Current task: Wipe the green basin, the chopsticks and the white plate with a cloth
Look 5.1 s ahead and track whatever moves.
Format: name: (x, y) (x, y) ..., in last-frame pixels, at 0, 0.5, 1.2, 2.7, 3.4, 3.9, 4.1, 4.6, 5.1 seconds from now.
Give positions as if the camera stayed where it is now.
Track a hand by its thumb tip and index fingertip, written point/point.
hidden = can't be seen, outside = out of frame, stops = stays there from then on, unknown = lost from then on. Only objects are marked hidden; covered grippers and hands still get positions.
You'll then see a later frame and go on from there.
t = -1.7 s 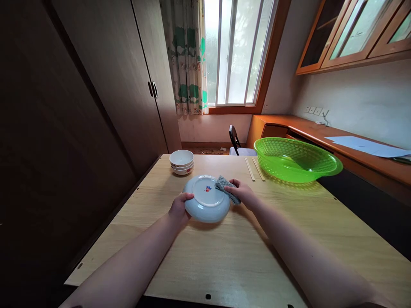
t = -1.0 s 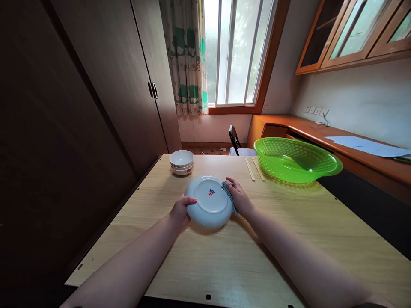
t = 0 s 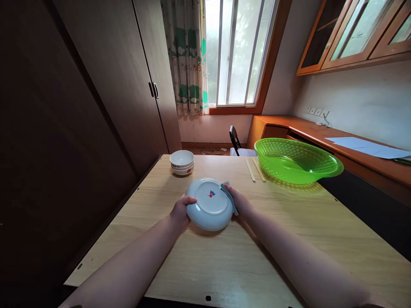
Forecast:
white plate: (209, 204) (210, 209) (210, 205) (208, 193) (205, 196) (209, 201) (205, 196) (211, 203) (205, 196)

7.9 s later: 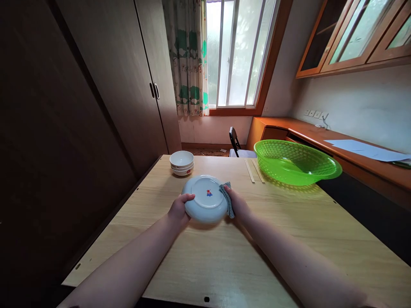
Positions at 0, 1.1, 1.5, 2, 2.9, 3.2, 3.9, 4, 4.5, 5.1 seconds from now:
white plate: (206, 199) (209, 206) (209, 206) (205, 192) (206, 196) (208, 201) (208, 202) (208, 202) (209, 204) (210, 207)

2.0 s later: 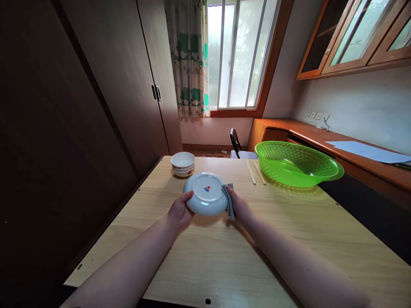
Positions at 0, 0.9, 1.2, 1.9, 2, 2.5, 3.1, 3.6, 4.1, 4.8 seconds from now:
white plate: (206, 193) (207, 197) (210, 202) (210, 203) (209, 203) (210, 205) (211, 208) (210, 204) (206, 194) (207, 197)
left hand: (194, 191)/(199, 184) (197, 196)/(202, 188) (199, 200)/(205, 191) (198, 200)/(204, 192) (198, 199)/(203, 192) (199, 201)/(205, 192) (200, 203)/(206, 190) (196, 198)/(202, 191) (192, 191)/(196, 185) (198, 198)/(202, 187)

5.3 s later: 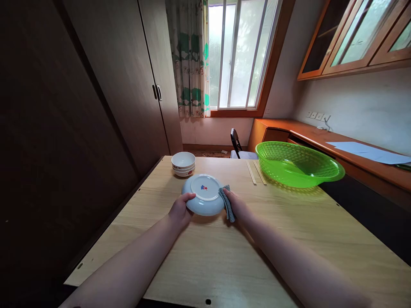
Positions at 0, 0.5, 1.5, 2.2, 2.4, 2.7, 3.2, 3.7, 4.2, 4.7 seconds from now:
white plate: (204, 194) (207, 198) (209, 202) (209, 202) (209, 202) (209, 202) (211, 205) (210, 205) (211, 205) (208, 201)
blue-grey cloth: (227, 203) (229, 201) (230, 200) (230, 200) (230, 200) (230, 200) (232, 199) (231, 198) (232, 197) (225, 192)
left hand: (196, 195)/(198, 186) (196, 197)/(200, 190) (201, 200)/(204, 190) (201, 195)/(204, 190) (201, 196)/(204, 190) (202, 196)/(205, 190) (200, 200)/(206, 193) (198, 198)/(203, 191) (200, 199)/(205, 193) (197, 195)/(200, 191)
right hand: (223, 188)/(218, 191) (224, 186)/(219, 190) (225, 186)/(221, 190) (226, 186)/(222, 191) (226, 186)/(222, 191) (226, 186)/(222, 191) (230, 184)/(225, 190) (226, 185)/(222, 188) (229, 183)/(228, 188) (227, 186)/(226, 186)

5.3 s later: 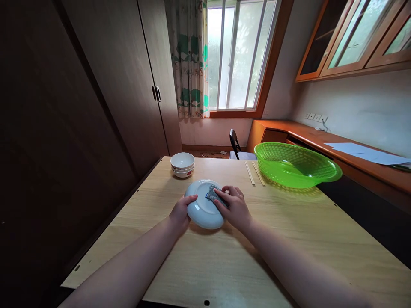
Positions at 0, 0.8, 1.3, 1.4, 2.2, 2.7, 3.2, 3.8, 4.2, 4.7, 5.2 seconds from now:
white plate: (206, 204) (211, 212) (205, 202) (205, 202) (208, 207) (206, 204) (209, 210) (212, 213) (213, 219) (212, 214) (209, 204)
blue-grey cloth: (215, 196) (201, 209) (208, 203) (211, 200) (206, 208) (214, 196) (206, 204) (204, 209) (211, 199) (223, 197) (229, 192)
left hand: (198, 196)/(203, 191) (201, 193)/(211, 197) (194, 190)/(203, 190) (193, 190)/(202, 189) (197, 192)/(206, 194) (195, 191)/(202, 190) (200, 194)/(209, 196) (201, 193)/(212, 196) (204, 196)/(215, 197) (202, 198)/(210, 197) (192, 192)/(201, 188)
right hand: (216, 199)/(213, 189) (207, 217)/(197, 211) (212, 208)/(204, 204) (214, 203)/(207, 199) (210, 214)/(202, 209) (217, 198)/(212, 195) (212, 210)/(204, 204) (210, 217)/(202, 211) (216, 202)/(210, 196) (224, 189)/(220, 190) (228, 185)/(225, 190)

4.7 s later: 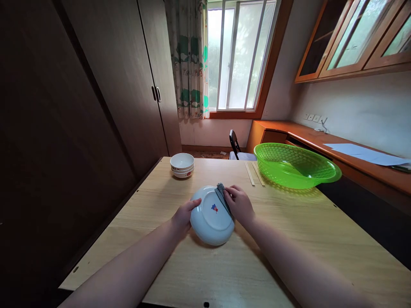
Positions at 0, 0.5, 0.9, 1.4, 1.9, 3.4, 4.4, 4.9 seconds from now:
white plate: (212, 215) (208, 204) (202, 195) (203, 195) (207, 190) (205, 187) (233, 197) hidden
blue-grey cloth: (223, 198) (229, 193) (225, 199) (222, 212) stops
left hand: (202, 199)/(209, 197) (192, 192)/(201, 189) (186, 189)/(192, 186) (184, 189)/(190, 189) (183, 185)/(190, 183) (194, 195)/(190, 178) (203, 204)/(202, 186) (200, 198)/(201, 190)
right hand: (224, 190)/(220, 191) (228, 186)/(224, 191) (225, 189)/(221, 193) (227, 187)/(222, 194) (232, 186)/(225, 188) (217, 194)/(215, 196) (251, 202)/(252, 210) unknown

